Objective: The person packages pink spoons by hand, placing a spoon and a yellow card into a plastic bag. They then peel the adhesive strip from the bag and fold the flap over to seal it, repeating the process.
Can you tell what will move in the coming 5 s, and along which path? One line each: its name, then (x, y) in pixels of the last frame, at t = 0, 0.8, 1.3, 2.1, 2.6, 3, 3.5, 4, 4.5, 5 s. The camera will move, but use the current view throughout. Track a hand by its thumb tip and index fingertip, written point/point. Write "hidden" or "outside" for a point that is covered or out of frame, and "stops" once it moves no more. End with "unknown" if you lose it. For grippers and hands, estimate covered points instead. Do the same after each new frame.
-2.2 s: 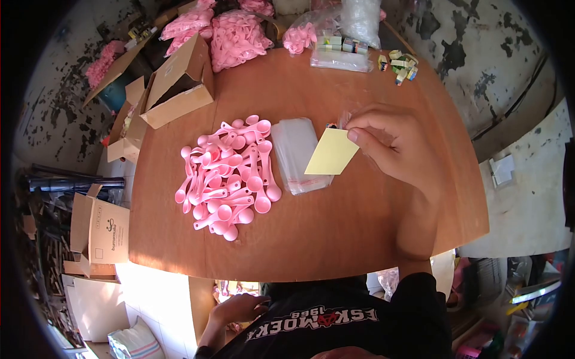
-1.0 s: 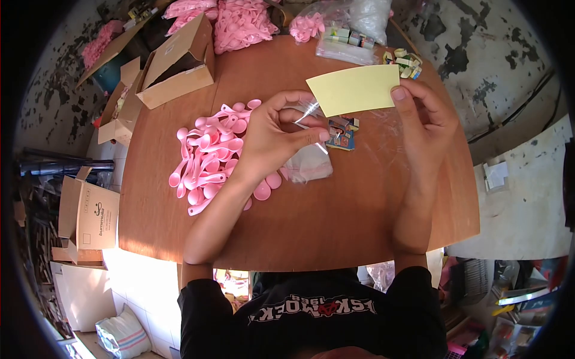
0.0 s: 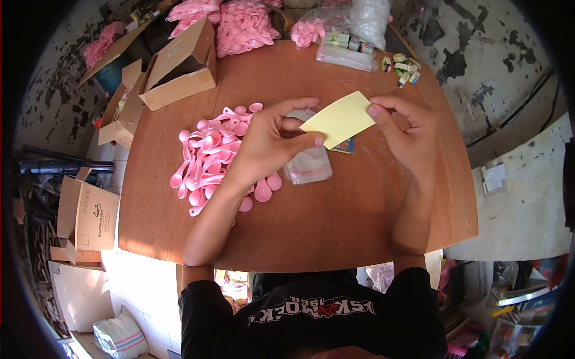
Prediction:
yellow-backed printed card: (340, 120) (308, 161) (269, 132) (253, 125) (294, 170) (284, 199) (291, 202) (299, 212) (297, 234) (309, 239)
clear plastic bag: (305, 135) (311, 152) (280, 114) (262, 107) (308, 162) (294, 188) (300, 192) (310, 199) (304, 214) (312, 232)
pink plastic spoon: hidden hidden hidden (282, 167) (347, 125) (340, 156) (323, 177) (314, 181) (304, 208) (308, 217)
left hand: (321, 139)/(317, 102) (323, 143)/(328, 118) (284, 128)/(283, 106) (263, 119)/(259, 97) (305, 173)/(310, 150) (297, 199)/(301, 177) (303, 204)/(306, 182) (307, 203)/(312, 184) (305, 208)/(309, 186) (310, 227)/(311, 209)
right hand: (371, 108)/(369, 99) (332, 149)/(321, 136) (320, 113)/(322, 90) (284, 170)/(285, 166) (331, 139)/(338, 136) (353, 161)/(347, 148) (349, 176)/(329, 161) (325, 178)/(322, 159) (318, 191)/(316, 183) (323, 207)/(322, 203)

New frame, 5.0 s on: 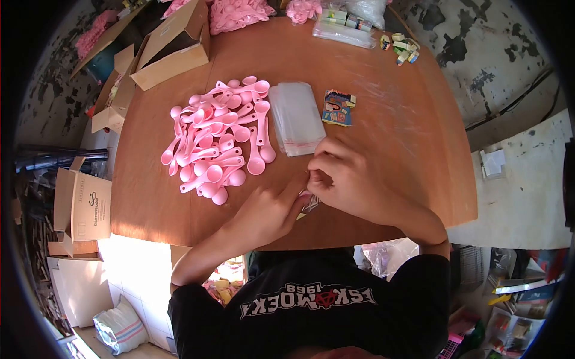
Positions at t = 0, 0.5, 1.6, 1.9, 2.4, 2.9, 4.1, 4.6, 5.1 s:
yellow-backed printed card: (305, 211) (302, 229) (303, 213) (305, 206) (299, 176) (303, 197) (298, 213) (191, 298) hidden
clear plastic bag: (308, 203) (312, 200) (305, 192) (305, 187) (298, 167) (302, 184) (299, 204) (190, 293) hidden
pink plastic spoon: (304, 187) (308, 196) (296, 189) (299, 181) (301, 167) (296, 170) (294, 182) hidden hidden
left hand: (306, 198)/(307, 179) (308, 199)/(307, 174) (296, 190)/(296, 174) (301, 184)/(307, 176) (308, 189)/(299, 149) (297, 177)/(302, 162) (279, 191)/(290, 184) (186, 284)/(181, 273) (170, 267)/(173, 267)
right hand: (319, 176)/(319, 171) (378, 127)/(379, 120) (395, 99)/(392, 95) (340, 159)/(333, 131) (307, 167)/(305, 157) (316, 168)/(308, 159) (320, 185)/(313, 181) (320, 147)/(315, 137) (310, 135)/(310, 133)

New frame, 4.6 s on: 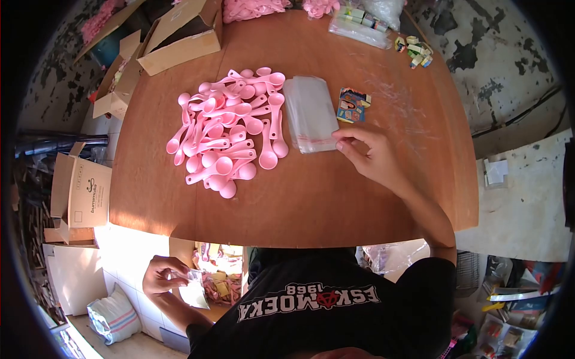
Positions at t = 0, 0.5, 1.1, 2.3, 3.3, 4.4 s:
yellow-backed printed card: hidden (353, 103) (353, 103) (350, 106) (331, 153) (283, 209)
clear plastic bag: hidden (310, 114) (312, 116) (301, 141) (308, 168) (291, 196)
left hand: (188, 280)/(184, 268) (169, 259)/(172, 259) (297, 156)/(303, 143) (296, 143)/(297, 138) (316, 166)/(319, 161) (292, 203)/(292, 181)
right hand: (339, 146)/(335, 136) (325, 132)/(325, 130) (330, 128)/(332, 130) (355, 124)/(356, 116) (359, 146)/(361, 139) (306, 185)/(291, 176)

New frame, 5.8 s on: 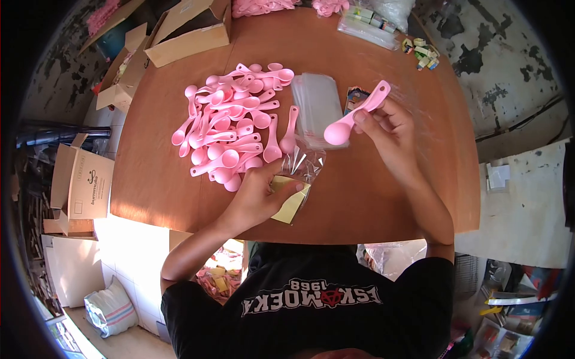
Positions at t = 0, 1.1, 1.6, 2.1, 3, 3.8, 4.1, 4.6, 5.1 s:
yellow-backed printed card: (289, 199) (310, 198) (323, 184) (320, 215) (305, 224) (312, 211) (321, 200) (324, 190) (328, 180)
clear plastic bag: (296, 181) (315, 179) (324, 166) (329, 199) (320, 200) (325, 186) (332, 176) (339, 160) (333, 160)
pink plastic spoon: (357, 114) (329, 151) (334, 163) (335, 196) (331, 194) (330, 186) (336, 177) (341, 160) (339, 159)
left hand: (298, 187)/(299, 173) (321, 184)/(322, 171) (321, 170)/(328, 162) (323, 189)/(329, 183) (321, 183)/(327, 174) (316, 172)/(325, 150) (320, 166)/(327, 148) (336, 195)/(326, 127) (330, 177)/(328, 146)
right hand: (354, 116)/(353, 109) (330, 156)/(330, 150) (342, 155)/(344, 141) (344, 178)/(345, 170) (376, 137)/(375, 127) (417, 123)/(411, 118) (400, 120)/(397, 109) (358, 156)/(358, 148) (353, 154)/(346, 142)

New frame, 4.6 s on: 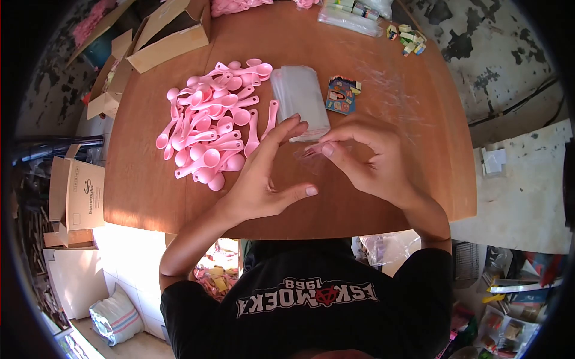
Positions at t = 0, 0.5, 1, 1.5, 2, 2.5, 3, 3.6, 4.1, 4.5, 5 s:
yellow-backed printed card: (303, 183) (305, 172) (304, 180) (302, 189) (301, 188) (268, 205) (177, 264) hidden hidden hidden hidden
clear plastic bag: (311, 151) (309, 152) (306, 164) (304, 178) (304, 177) (269, 194) (175, 263) hidden hidden hidden hidden
pink plastic spoon: (312, 151) (316, 151) (313, 156) (312, 158) (311, 159) (273, 177) hidden hidden hidden hidden hidden
yellow-backed printed card: (341, 96) (341, 96) (341, 96) (341, 96) (341, 96) (341, 96) (341, 96) (341, 96) (341, 96) (339, 95) (322, 107)
clear plastic bag: hidden hidden hidden hidden hidden hidden (294, 102) (297, 104) (305, 150) (286, 156) (282, 151)
left hand: (313, 188)/(297, 118) (308, 170)/(305, 138) (291, 151)/(298, 145) (285, 152)/(296, 143) (284, 159)/(292, 153) (250, 205)/(245, 174) (166, 265)/(155, 267) (268, 165)/(279, 146) (289, 144)/(296, 128) (275, 148)/(284, 139) (282, 132)/(286, 139)
right hand: (331, 145)/(330, 137) (329, 144)/(322, 132) (324, 148)/(317, 142) (329, 152)/(319, 145) (333, 159)/(322, 155) (307, 197)/(295, 163) (326, 128)/(322, 115) (313, 120)/(313, 119) (310, 154)/(312, 150) (343, 113)/(343, 101) (359, 103)/(358, 100)

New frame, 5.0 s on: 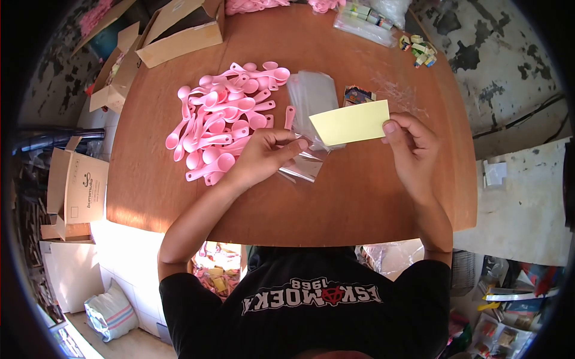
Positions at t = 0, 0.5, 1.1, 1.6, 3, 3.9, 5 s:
yellow-backed printed card: (351, 123) (338, 129) (319, 180) (312, 178) (195, 175) (228, 166) (313, 158)
clear plastic bag: (304, 162) (303, 170) (315, 183) (322, 169) (227, 186) (260, 180) (356, 170)
pink plastic spoon: (289, 121) (289, 121) (289, 121) (289, 121) (282, 136) (303, 195) (386, 172)
left hand: (305, 143)/(307, 150) (309, 152)/(314, 151) (324, 175)/(328, 170) (325, 191)/(323, 150) (191, 164)/(192, 150) (199, 152)/(222, 143) (227, 159)/(245, 139)
right hand: (384, 121)/(383, 117) (374, 125)/(373, 120) (343, 170)/(339, 162) (339, 181)/(335, 171) (297, 122)/(285, 119) (336, 203)/(330, 201) (413, 178)/(416, 171)

